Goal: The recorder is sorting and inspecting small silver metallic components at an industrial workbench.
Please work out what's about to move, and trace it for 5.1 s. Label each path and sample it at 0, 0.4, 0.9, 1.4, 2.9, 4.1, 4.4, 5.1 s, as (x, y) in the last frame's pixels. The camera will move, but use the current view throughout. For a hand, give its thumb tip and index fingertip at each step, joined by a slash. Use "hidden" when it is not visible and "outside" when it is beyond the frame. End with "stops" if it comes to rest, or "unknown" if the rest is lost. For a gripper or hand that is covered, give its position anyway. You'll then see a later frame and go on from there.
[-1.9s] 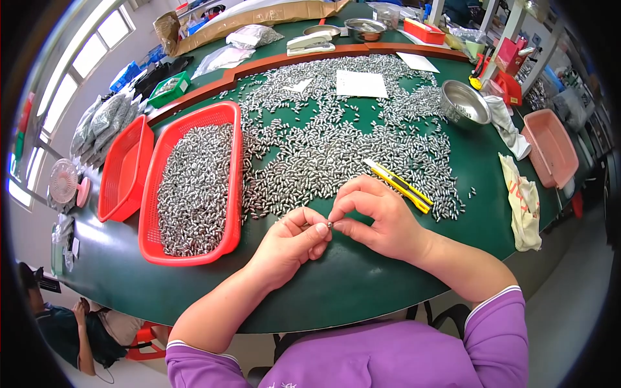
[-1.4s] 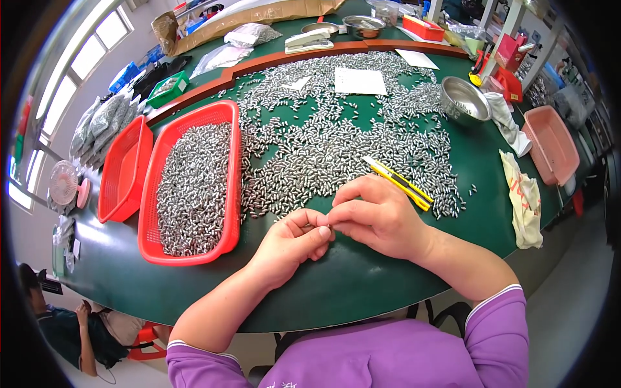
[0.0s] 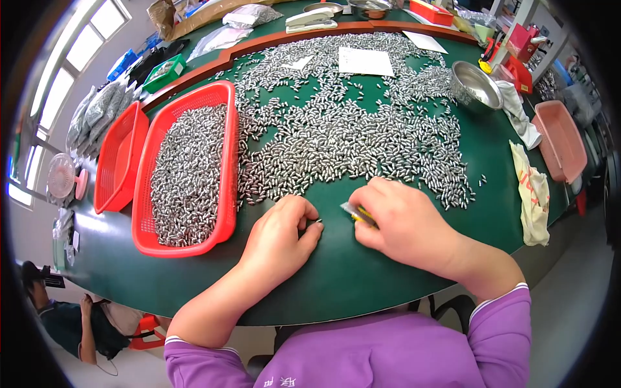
yellow utility knife: (365, 216) (361, 226) (358, 229) (356, 230) (408, 170) (408, 170) (406, 168) (357, 226)
small silver metal bead: (319, 220) (321, 221) (323, 224) (324, 224) (332, 210) (321, 211) (320, 218) (320, 221)
left hand: (316, 227)/(309, 218) (315, 225)/(310, 221) (316, 231)/(308, 227) (316, 230)/(308, 228) (327, 213)/(330, 204) (320, 217)/(311, 215) (315, 225)/(308, 219) (312, 227)/(305, 222)
right hand: (362, 222)/(361, 206) (353, 231)/(358, 217) (348, 231)/(344, 218) (345, 231)/(339, 222) (342, 214)/(341, 205) (373, 154)/(379, 148) (399, 135)/(405, 128) (350, 230)/(339, 213)

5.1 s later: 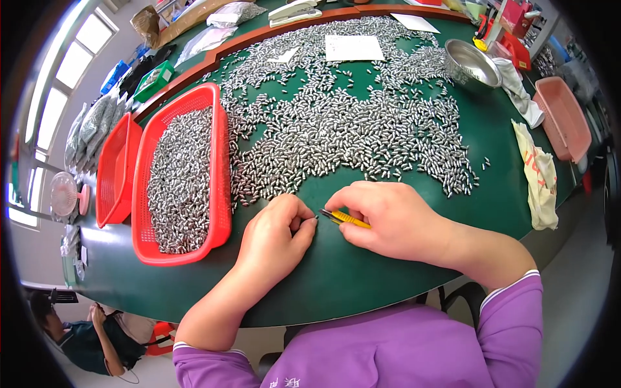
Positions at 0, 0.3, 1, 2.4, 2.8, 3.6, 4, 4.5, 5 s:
yellow utility knife: (353, 221) (352, 228) (336, 220) (388, 162) stops
left hand: (309, 224)/(302, 220) (309, 223)/(298, 223) (304, 221)/(295, 220) (291, 206)/(295, 202) (293, 207)/(297, 201) (314, 208)/(318, 209) (307, 203)/(317, 208) (316, 210)/(323, 211) (317, 207)/(322, 209)
right hand: (347, 225)/(334, 208) (344, 230)/(338, 217) (337, 225)/(329, 216) (312, 219)/(317, 206) (315, 219)/(320, 208) (331, 214)/(321, 202) (334, 210)/(329, 202) stops

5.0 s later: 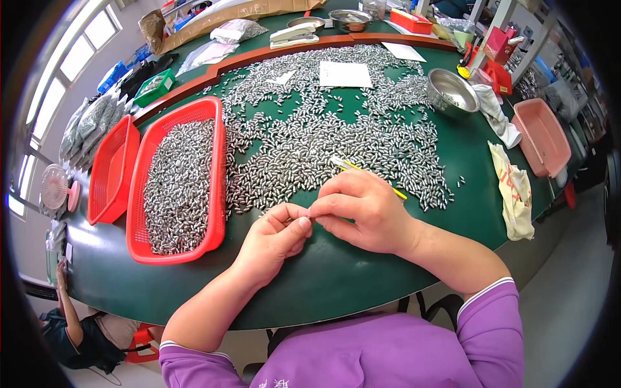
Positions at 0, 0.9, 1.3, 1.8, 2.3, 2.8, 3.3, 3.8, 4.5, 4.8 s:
yellow utility knife: (369, 175) (369, 175) (369, 175) (369, 175) (369, 175) (362, 172) (355, 169) (339, 235) (340, 240) (338, 240)
small silver metal bead: hidden hidden hidden (316, 224) (316, 223) (311, 217) (308, 226) (308, 232) stops
left hand: (305, 217)/(309, 220) (295, 210)/(304, 209) (298, 212)/(305, 213) (310, 222)/(315, 223) (311, 222)/(315, 220) (307, 220)/(309, 217) (302, 231)/(298, 225) (302, 236)/(298, 228) (300, 236)/(292, 236) (299, 236)/(291, 236)
right hand: (322, 218)/(316, 211) (336, 192)/(336, 183) (333, 199)/(333, 191) (321, 230)/(323, 216) (323, 223)/(328, 213) (329, 199)/(337, 191) (355, 180)/(357, 163) (333, 242)/(325, 223) (328, 243)/(321, 230) (327, 244)/(319, 232)

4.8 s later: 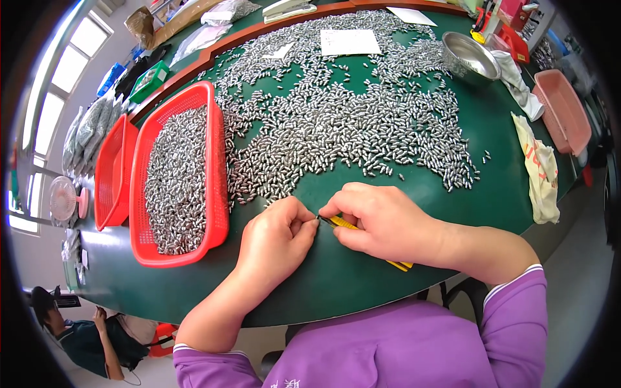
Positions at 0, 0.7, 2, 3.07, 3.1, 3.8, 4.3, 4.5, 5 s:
yellow utility knife: (353, 228) (353, 228) (397, 148) stops
left hand: (311, 223)/(302, 224) (312, 224)/(303, 224) (319, 213)/(326, 208) (313, 204)/(323, 212) (314, 204)/(323, 212) (314, 207)/(319, 206) (306, 202)/(319, 195) (308, 203)/(321, 197) (318, 209)/(321, 205)
right hand: (341, 232)/(332, 218) (342, 229)/(332, 215) (334, 213)/(334, 203) (335, 212)/(333, 201) (334, 212)/(333, 201) (337, 208)/(328, 197) (358, 166)/(357, 157) (357, 174)/(358, 166) (333, 208)/(330, 198)

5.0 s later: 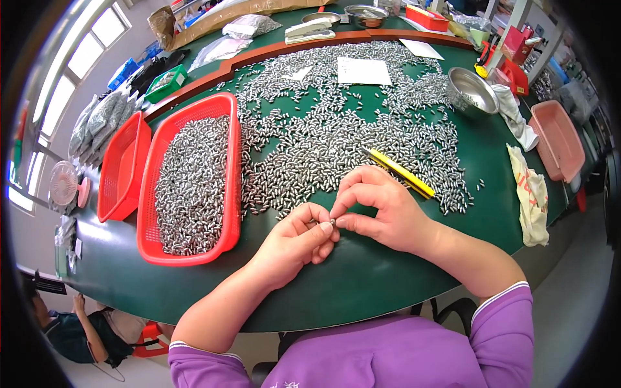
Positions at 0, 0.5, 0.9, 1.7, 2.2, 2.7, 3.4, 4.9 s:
left hand: (327, 223)/(330, 220) (328, 221)/(332, 223) (323, 214)/(331, 223) (320, 216)/(326, 212) (326, 223)/(334, 222) (325, 218)/(331, 221) stops
right hand: (341, 223)/(339, 214) (343, 220)/(341, 211) (359, 195)/(355, 185) (367, 192)/(368, 184) (345, 223)/(341, 214) (344, 219)/(339, 207) (358, 188)/(350, 179) (343, 223)/(341, 213)

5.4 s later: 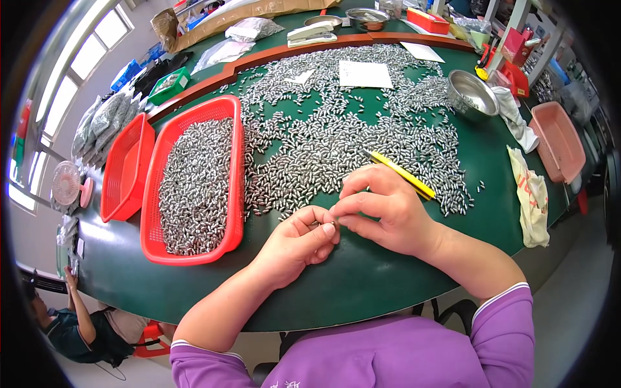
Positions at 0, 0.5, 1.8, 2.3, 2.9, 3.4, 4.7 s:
white paper card: (365, 75) (365, 75) (365, 75) (364, 74) (408, 44) (382, 52) (354, 38)
left hand: (330, 224)/(333, 223) (327, 221)/(330, 221) (320, 212)/(330, 211) (324, 223)/(332, 220) (320, 227)/(329, 227) (319, 228)/(328, 230) (330, 224)/(341, 223)
right hand: (343, 221)/(341, 212) (348, 216)/(345, 209) (444, 118)/(441, 108) (368, 86)/(364, 59) (421, 33)/(417, 32) (388, 51)/(381, 48) (372, 41)/(361, 33)

